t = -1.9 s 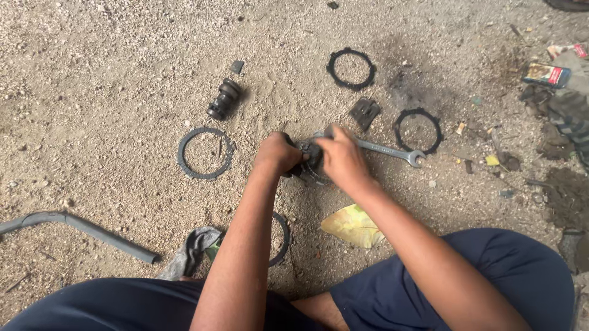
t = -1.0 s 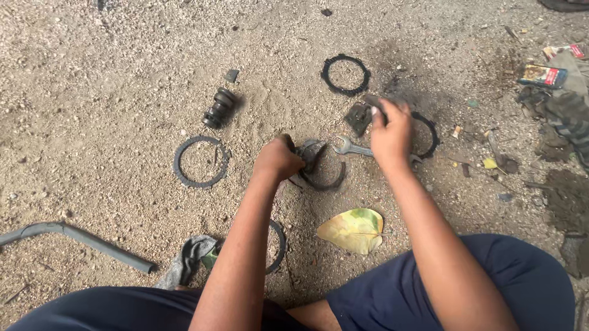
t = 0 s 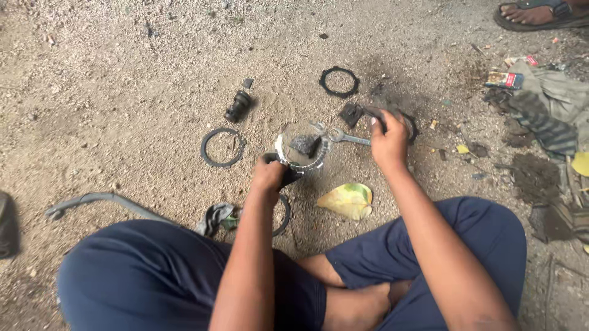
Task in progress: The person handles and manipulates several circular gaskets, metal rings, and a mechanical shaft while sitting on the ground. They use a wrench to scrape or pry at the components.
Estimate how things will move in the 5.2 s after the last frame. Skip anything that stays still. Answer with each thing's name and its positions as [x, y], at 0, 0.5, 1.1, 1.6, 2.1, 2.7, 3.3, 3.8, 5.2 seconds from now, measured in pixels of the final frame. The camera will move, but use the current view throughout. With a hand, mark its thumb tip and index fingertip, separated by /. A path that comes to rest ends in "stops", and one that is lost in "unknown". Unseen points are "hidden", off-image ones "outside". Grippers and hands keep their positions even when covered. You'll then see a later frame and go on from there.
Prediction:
broken silver clutch ring: [302, 150] [289, 145] [292, 143] [287, 139] [286, 140] [291, 132] stops
flat rusty metal file: [374, 113] [324, 145] [318, 142] [322, 126] [309, 141] [318, 132] [320, 132] [311, 143] [330, 121]
black rag: [281, 169] [280, 169] [284, 164] [280, 161] [288, 159] [294, 155] stops
left hand: [285, 162]/[282, 156] [274, 153]/[270, 156] [282, 153]/[282, 154] [281, 152]/[275, 152] [277, 150]/[275, 151] [292, 147]/[292, 149] [294, 145]/[287, 144] [294, 145]/[290, 145] [292, 146]/[295, 146]
right hand: [375, 120]/[375, 108] [329, 153]/[328, 141] [319, 146]/[315, 138] [325, 131]/[319, 120] [311, 150]/[303, 140] [317, 139]/[314, 129] [322, 139]/[318, 131] [318, 162]/[308, 144] [334, 141]/[329, 121]

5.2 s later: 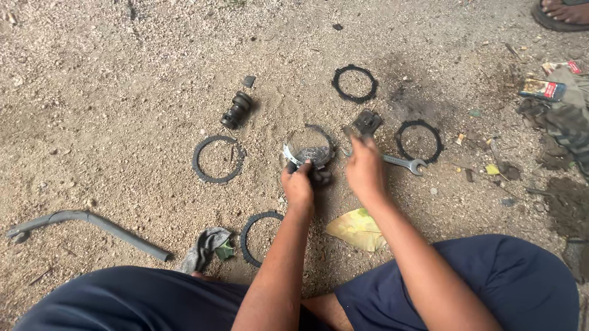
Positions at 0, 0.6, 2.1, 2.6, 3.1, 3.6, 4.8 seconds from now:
flat rusty metal file: [352, 134] [330, 149] stops
black rag: [310, 174] [305, 172] stops
left hand: [308, 161]/[311, 161] [299, 158]/[303, 158] [301, 157]/[299, 157] [303, 157]/[300, 156] [303, 157]/[298, 155] [304, 159]/[293, 160] [307, 157]/[302, 157]
right hand: [356, 158]/[351, 134] [335, 162]/[327, 145] [337, 173]/[324, 151] [337, 167]/[327, 147] [332, 179]/[320, 154] [336, 166]/[329, 149] [336, 169]/[324, 146]

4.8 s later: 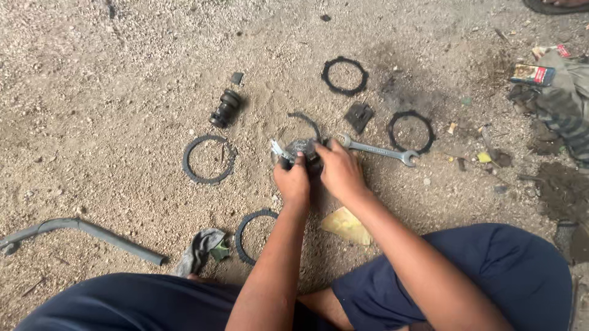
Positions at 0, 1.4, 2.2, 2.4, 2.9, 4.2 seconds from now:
broken silver clutch ring: [296, 138] [284, 127] [288, 129] [289, 129] [290, 130] [302, 149]
flat rusty metal file: [323, 145] [342, 122] [335, 126] [335, 127] [334, 128] [345, 134]
black rag: [296, 165] [288, 153] [286, 151] [287, 152] [286, 151] [292, 173]
left hand: [299, 153]/[295, 153] [288, 139]/[280, 143] [289, 143]/[285, 153] [291, 144]/[286, 153] [289, 146]/[290, 155] [306, 161]/[300, 174]
right hand: [329, 164]/[316, 141] [346, 136]/[346, 117] [341, 138]/[338, 123] [340, 137]/[338, 122] [339, 139]/[338, 124] [345, 139]/[346, 130]

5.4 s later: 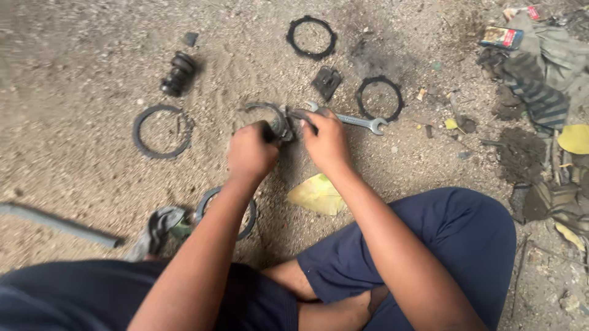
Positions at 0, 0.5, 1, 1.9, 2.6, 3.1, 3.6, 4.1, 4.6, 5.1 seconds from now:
flat rusty metal file: [302, 117] [295, 128] [300, 129] [293, 131] [295, 125] [287, 117] [290, 128] [286, 125] [288, 122] [336, 104]
black rag: [267, 133] [268, 119] [264, 129] [264, 132] [261, 132] [261, 132] [263, 132] [260, 131] [262, 131] [254, 140]
left hand: [278, 142]/[272, 138] [280, 135]/[272, 127] [277, 143]/[266, 138] [279, 144]/[267, 142] [280, 145]/[263, 149] [279, 142]/[265, 150] [278, 142]/[265, 146] [278, 139]/[261, 147] [280, 141]/[266, 148] [276, 154]/[262, 159]
right hand: [305, 126]/[302, 114] [294, 136]/[289, 122] [297, 135]/[292, 122] [293, 143]/[289, 130] [296, 138]/[286, 123] [289, 136]/[285, 123] [300, 163]/[290, 132] [296, 151]/[281, 121] [298, 158]/[287, 128] [335, 112]/[333, 101]

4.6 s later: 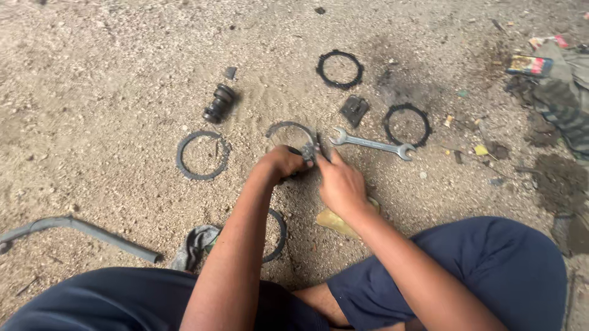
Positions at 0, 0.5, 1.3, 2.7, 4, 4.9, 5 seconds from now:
broken silver clutch ring: [292, 141] [293, 148] [298, 138] [305, 149] [307, 149] [303, 146] [302, 146]
flat rusty metal file: [320, 147] [365, 131] [320, 164] [328, 157] [322, 162] [325, 149] [319, 163]
black rag: [294, 154] [286, 163] [264, 134] [273, 152] stops
left hand: [310, 164]/[296, 171] [307, 176]/[293, 181] [275, 141]/[268, 130] [282, 145]/[283, 148] [279, 146]/[279, 152] stops
right hand: [329, 181]/[319, 152] [365, 138]/[362, 128] [323, 170]/[317, 158] [327, 171]/[327, 163] [323, 176]/[323, 170] [327, 172]/[326, 165] [316, 175]/[314, 170]

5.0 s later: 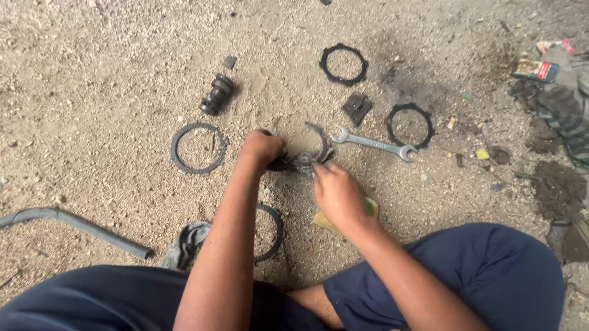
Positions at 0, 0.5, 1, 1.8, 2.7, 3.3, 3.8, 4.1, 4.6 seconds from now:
broken silver clutch ring: [304, 144] [273, 56] stops
flat rusty metal file: [321, 164] [347, 141] [359, 133] [344, 142] [372, 173] stops
gray speckled stone: [305, 165] [305, 165] [305, 165] [305, 165] [305, 165] [305, 165] [305, 165] [312, 165] [300, 152]
short dark camshaft: [216, 95] [216, 95] [219, 94] [321, 165] [293, 143] [281, 140] [265, 138] [220, 111] [215, 110]
silver open-ended wrench: [374, 143] [374, 143] [374, 143] [374, 143] [372, 144] [369, 143] [386, 147] stops
black rag: [273, 151] [263, 122] [204, 99] [295, 170] [272, 139] [261, 141] [251, 143] [213, 126] [209, 125]
left hand: [279, 146]/[279, 148] [272, 109]/[268, 111] [224, 102]/[211, 100] [313, 169]/[310, 171] [293, 134]/[285, 139] [278, 131]/[275, 141] [257, 131]/[250, 132] [214, 108]/[214, 112] [203, 110]/[206, 108]
right hand: [317, 175]/[316, 169] [344, 143]/[342, 136] [356, 134]/[355, 129] [343, 147]/[331, 145] [384, 153]/[391, 146] [379, 170]/[385, 140] [400, 154]/[407, 146] [318, 190]/[324, 166] [377, 163]/[393, 139]

